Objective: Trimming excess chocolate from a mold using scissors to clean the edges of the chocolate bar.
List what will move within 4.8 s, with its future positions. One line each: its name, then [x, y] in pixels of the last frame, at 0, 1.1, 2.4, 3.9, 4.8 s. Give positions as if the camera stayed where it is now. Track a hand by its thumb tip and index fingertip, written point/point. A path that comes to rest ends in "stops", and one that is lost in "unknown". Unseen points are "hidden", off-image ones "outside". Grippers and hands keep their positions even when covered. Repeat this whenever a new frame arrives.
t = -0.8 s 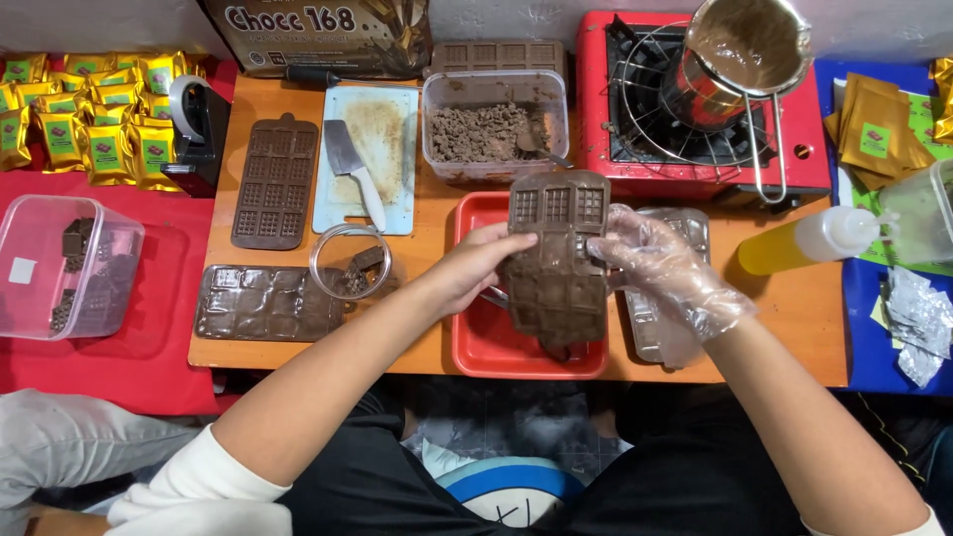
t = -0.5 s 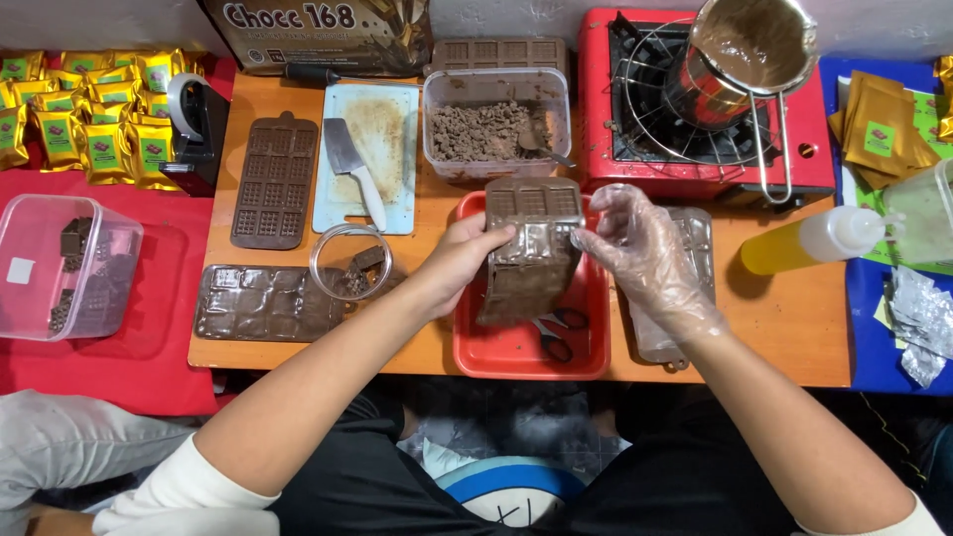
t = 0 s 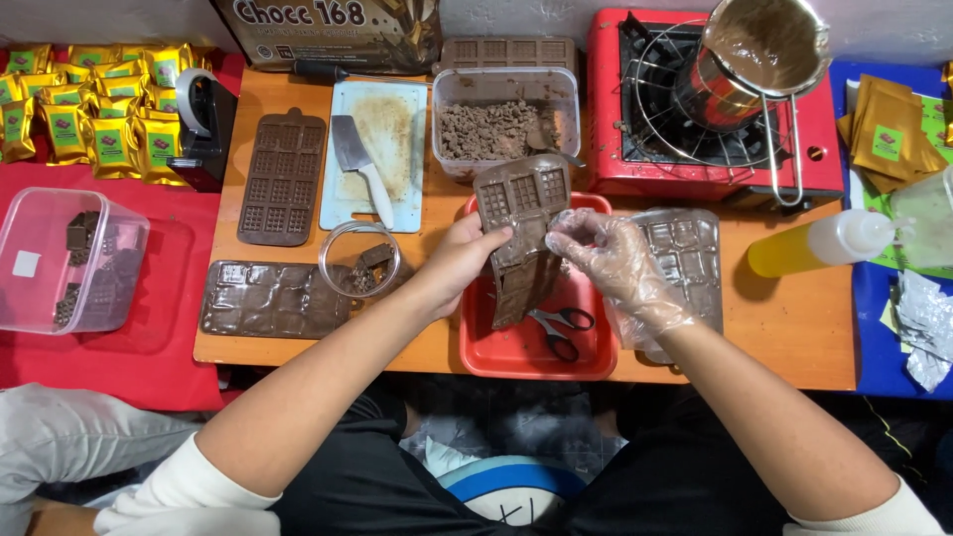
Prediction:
brown silicone chocolate mold: [524, 238] [526, 238] [528, 226] [676, 286] [678, 280]
left hand: [511, 229]/[516, 215] [511, 227]/[515, 220] [513, 224]/[513, 206] [537, 243]/[551, 243] [532, 246]/[531, 229]
right hand: [546, 240]/[549, 231] [561, 235]/[561, 217] [574, 225]/[583, 210] [691, 246]/[694, 231] [570, 354]/[562, 312]

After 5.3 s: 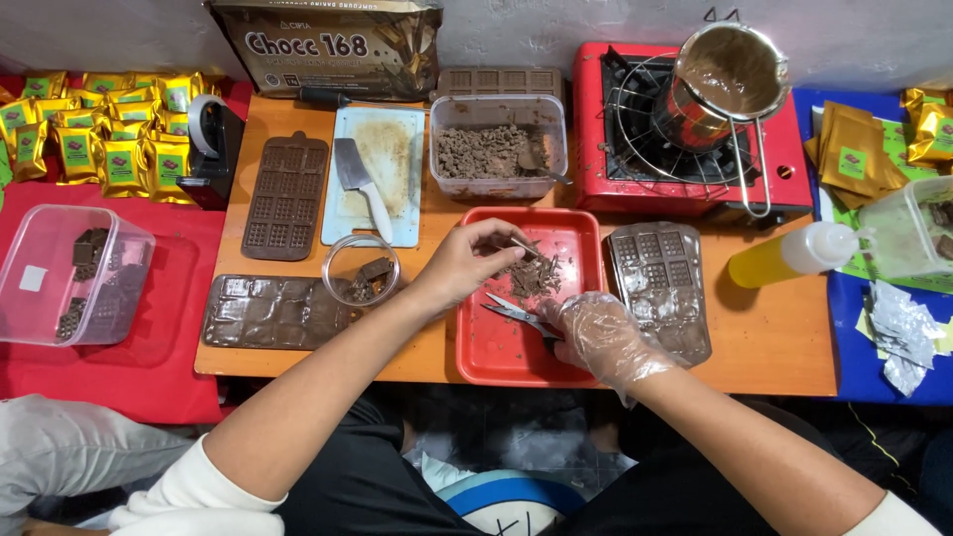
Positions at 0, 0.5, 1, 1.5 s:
black-handled scissors: [538, 322] [576, 302] [577, 254] [558, 283]
small chocolate bar piece: [520, 243] [509, 239] [528, 268] [517, 231]
left hand: [522, 255]/[524, 234] [519, 243]/[515, 238] [544, 275]/[540, 262] [517, 226]/[515, 222]
right hand: [557, 349]/[548, 309] [578, 328]/[565, 308] [539, 283]/[551, 243] [535, 306]/[534, 290]

